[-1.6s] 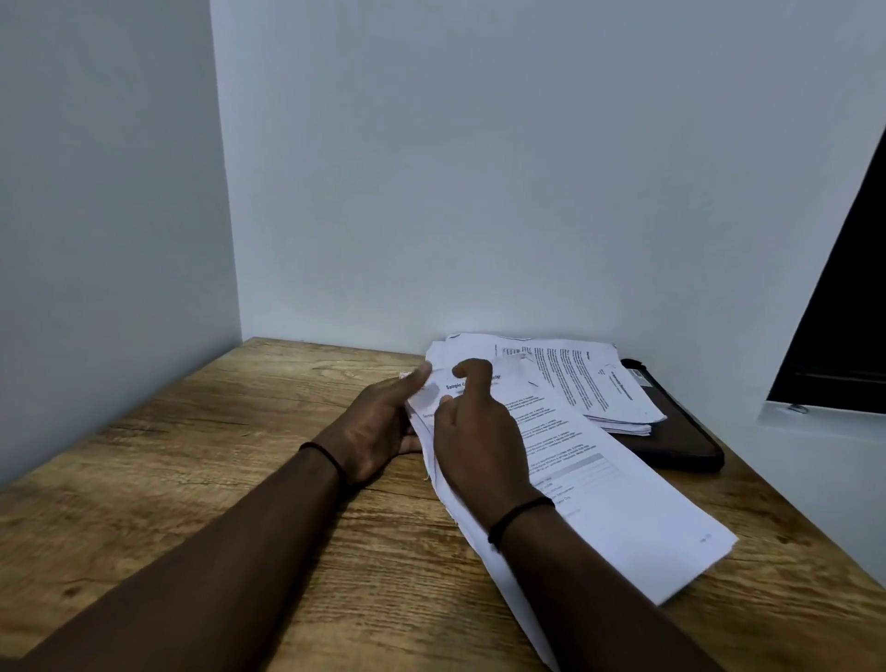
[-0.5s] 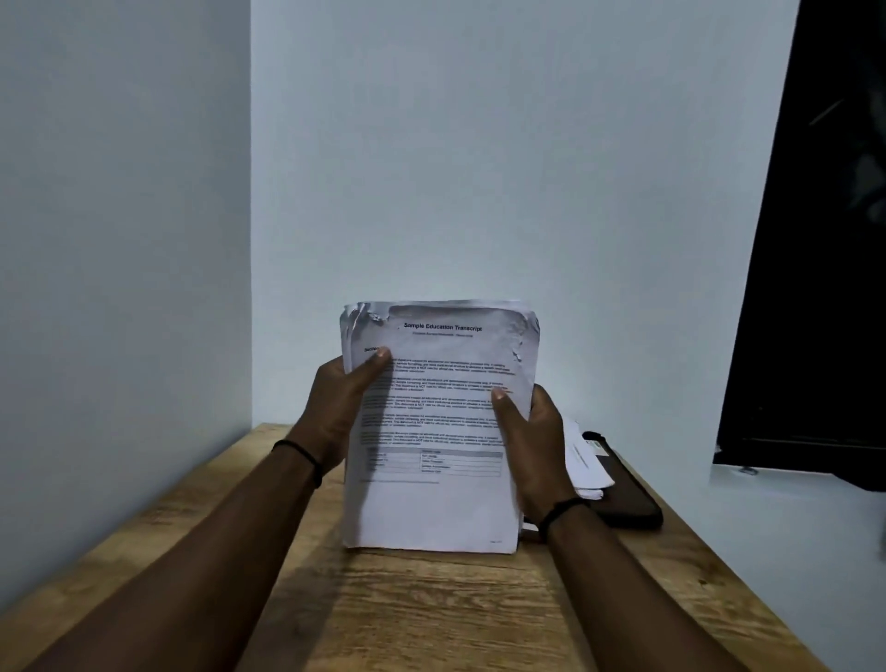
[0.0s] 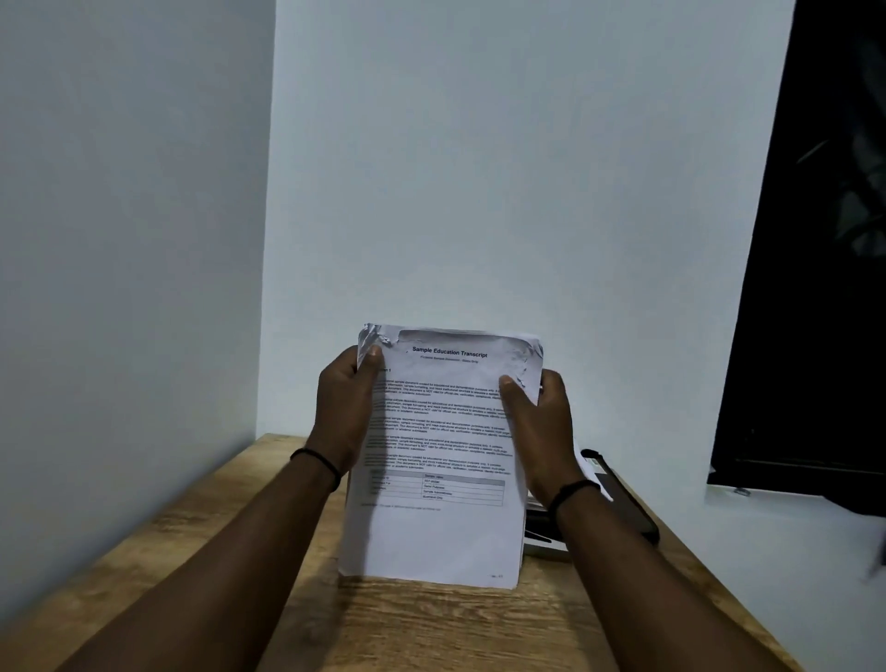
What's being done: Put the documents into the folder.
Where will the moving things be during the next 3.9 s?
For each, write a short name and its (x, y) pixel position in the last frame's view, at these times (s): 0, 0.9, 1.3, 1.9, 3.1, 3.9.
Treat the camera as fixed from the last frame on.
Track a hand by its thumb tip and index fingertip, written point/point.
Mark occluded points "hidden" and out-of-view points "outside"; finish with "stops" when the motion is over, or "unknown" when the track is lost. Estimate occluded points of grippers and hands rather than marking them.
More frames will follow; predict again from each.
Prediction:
education transcript paper set: (439, 454) (420, 451) (412, 454) (337, 579) (361, 602) (366, 600)
blue and silver stapler: (545, 546) (545, 546) (545, 546) (545, 546) (545, 546) (477, 524)
left hand: (374, 348)/(391, 356) (365, 322)/(379, 329) (359, 305)/(368, 305) (305, 471)/(295, 477) (408, 488)/(394, 506) (401, 497)/(394, 512)
right hand: (506, 377)/(518, 376) (449, 321)/(458, 334) (507, 325)/(505, 339) (413, 477)/(417, 494) (408, 484)/(406, 496) (474, 530)/(471, 526)

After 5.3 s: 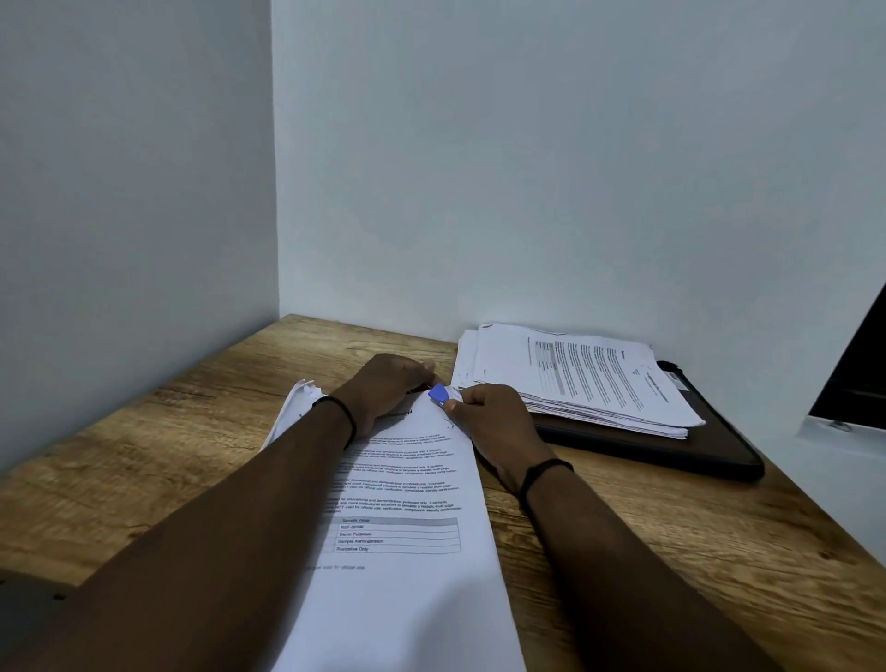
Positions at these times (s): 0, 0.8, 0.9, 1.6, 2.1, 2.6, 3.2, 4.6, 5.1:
education transcript paper set: (395, 506) (394, 499) (393, 499) (400, 489) (312, 463) (305, 385) (321, 366) stops
blue and silver stapler: (450, 398) (486, 408) (492, 424) (498, 433) (504, 440) stops
left hand: (434, 366)/(436, 390) (438, 388)/(427, 403) (437, 392)/(429, 401) (434, 366)/(425, 379) (317, 352)/(295, 330) (278, 351)/(268, 362) (294, 341)/(273, 331) (425, 361)/(421, 360) (461, 371)/(479, 368)
right hand: (443, 400)/(459, 425) (489, 406)/(493, 410) (497, 421)/(497, 415) (436, 421)/(462, 456) (392, 397)/(390, 397) (392, 359)/(401, 329) (401, 342)/(403, 334) (465, 362)/(461, 349) (499, 386)/(520, 368)

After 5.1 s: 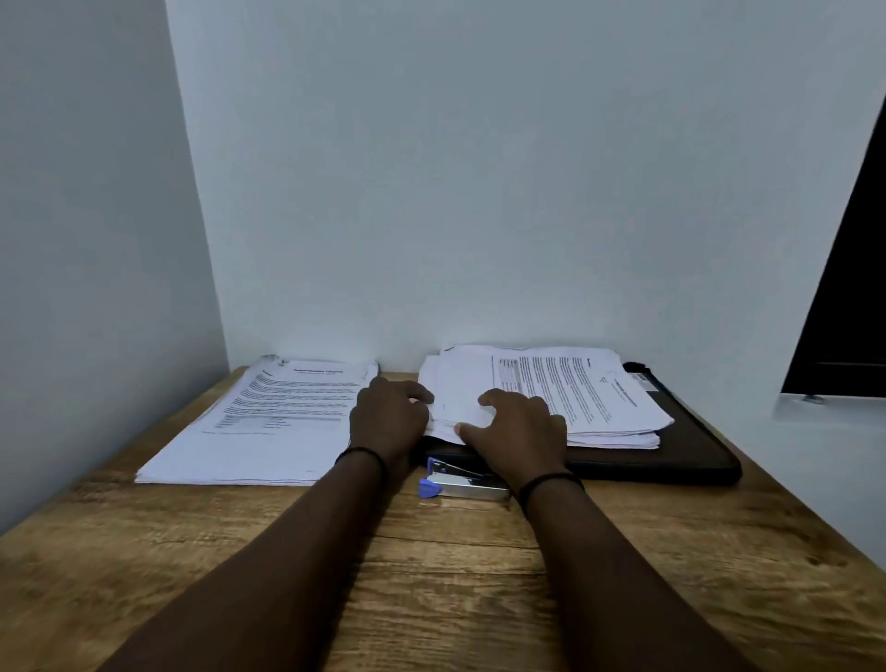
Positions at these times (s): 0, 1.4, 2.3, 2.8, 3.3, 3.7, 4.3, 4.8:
internship document paper set: (547, 388) (549, 390) (424, 387) (388, 358) (339, 318) (322, 381) (348, 384) (347, 388)
left hand: (419, 408)/(438, 402) (435, 403)/(434, 378) (330, 429)/(335, 417) (222, 420)/(253, 390) (226, 309)/(250, 302) (193, 308)/(221, 298) (213, 296)/(233, 295) (191, 266)/(232, 286)
right hand: (459, 420)/(481, 395) (497, 404)/(492, 392) (483, 409)/(469, 381) (441, 411)/(447, 374) (383, 387)/(376, 322) (340, 362)/(365, 333) (393, 307)/(406, 301) (431, 258)/(422, 264)

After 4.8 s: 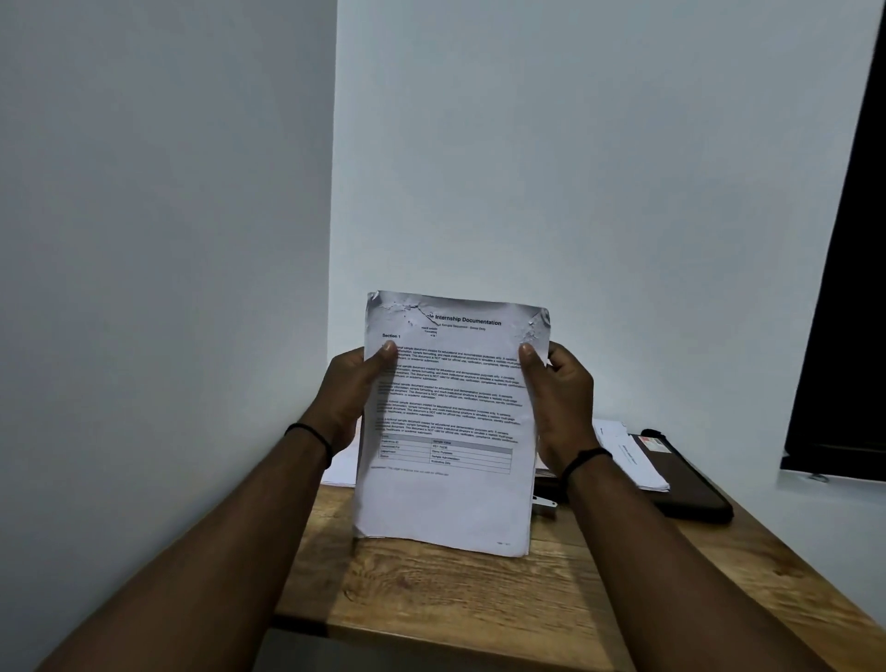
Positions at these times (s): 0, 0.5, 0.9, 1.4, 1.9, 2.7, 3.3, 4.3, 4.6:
internship document paper set: (450, 423) (449, 422) (448, 422) (439, 454) (449, 454) (420, 449) (388, 450) (351, 452) (351, 452)
health report paper set: (623, 454) (623, 454) (623, 454) (623, 454) (623, 454) (623, 454) (623, 454) (619, 433) (617, 421)
left hand: (393, 343)/(406, 354) (395, 343)/(407, 352) (396, 343)/(408, 353) (396, 353)/(407, 369) (402, 356)/(414, 367) (376, 358)/(381, 371) (366, 413)/(353, 404) (509, 430)/(502, 433) (463, 388)/(495, 422)
right hand: (521, 346)/(516, 349) (514, 362)/(510, 363) (502, 382)/(503, 377) (517, 361)/(514, 372) (530, 347)/(523, 348) (465, 446)/(464, 439) (446, 417)/(455, 412) (513, 464)/(518, 439) (543, 440)/(517, 414)

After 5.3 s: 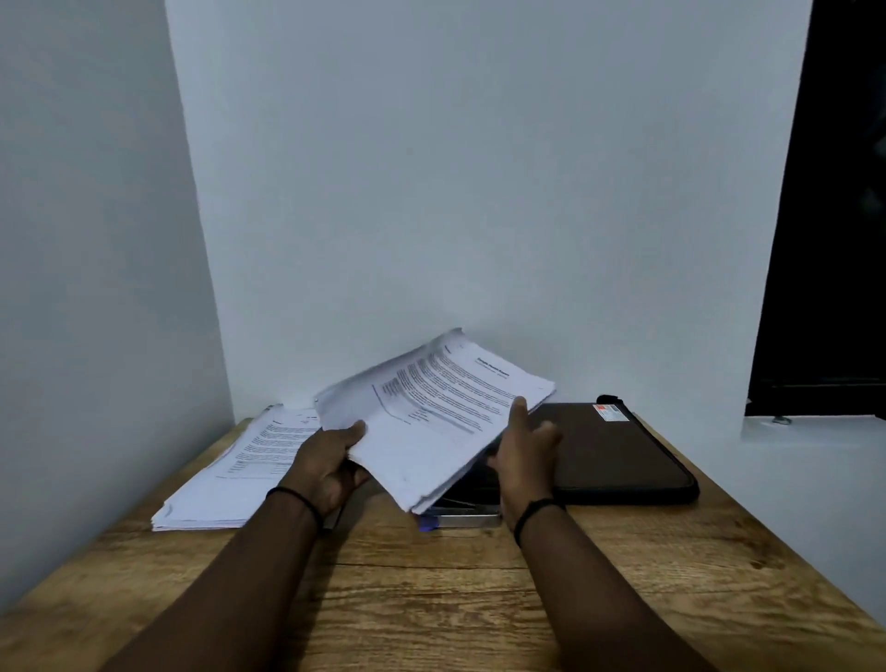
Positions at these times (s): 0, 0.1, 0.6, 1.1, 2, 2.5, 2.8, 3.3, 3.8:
health report paper set: (432, 413) (420, 407) (334, 407) (325, 436) (275, 467) (295, 464) (280, 465) stops
blue and silver stapler: (460, 518) (460, 518) (460, 518) (460, 518) (460, 518) (460, 518) (460, 518) (434, 526) (416, 515)
left hand: (369, 429)/(376, 422) (364, 428)/(373, 420) (326, 377)/(337, 369) (308, 452)/(316, 437) (234, 440)/(236, 449) (250, 434)/(236, 422) (349, 455)/(339, 465) (434, 534)/(429, 489) (445, 506)/(401, 537)
right hand: (504, 400)/(518, 419) (478, 405)/(477, 409) (442, 396)/(439, 369) (396, 477)/(414, 441) (325, 439)/(351, 445) (352, 450)/(356, 440) (368, 448)/(361, 441) (481, 467)/(463, 461) (444, 463)/(454, 465)

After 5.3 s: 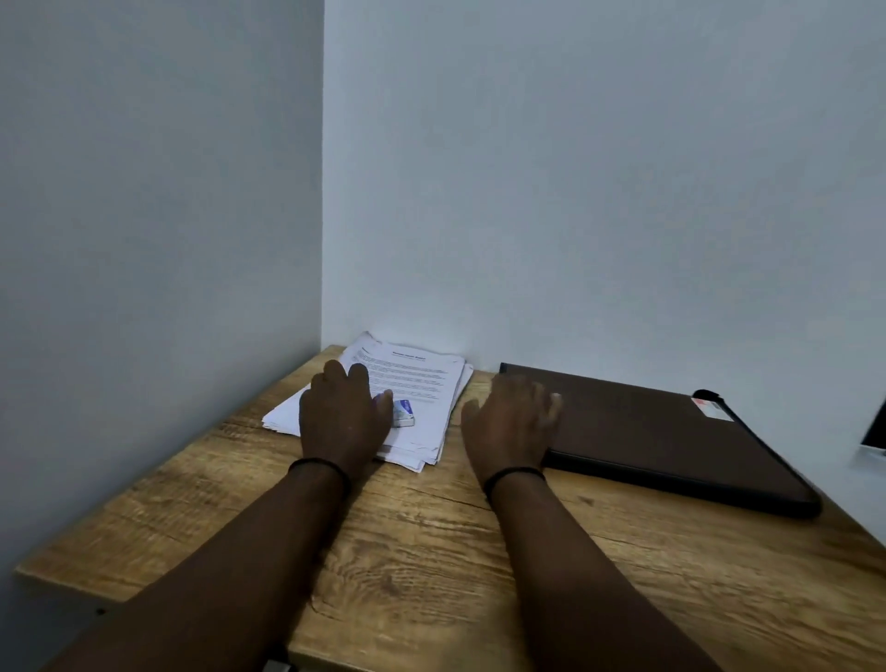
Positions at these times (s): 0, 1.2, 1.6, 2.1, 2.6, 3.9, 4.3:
brown zippered folder: (644, 434) (658, 465) (679, 472) (681, 473) (682, 467) (619, 455) (621, 450)
left hand: (385, 393)/(359, 384) (580, 499)/(570, 515) (587, 550)/(613, 536) (580, 583)/(616, 541) (611, 552)/(625, 508) (711, 597)/(746, 559) (668, 584)/(715, 562)
right hand: (475, 402)/(498, 389) (702, 617)/(696, 548) (638, 594)/(661, 609) (636, 598)/(644, 596) (701, 605)/(708, 631) outside (837, 628)/outside

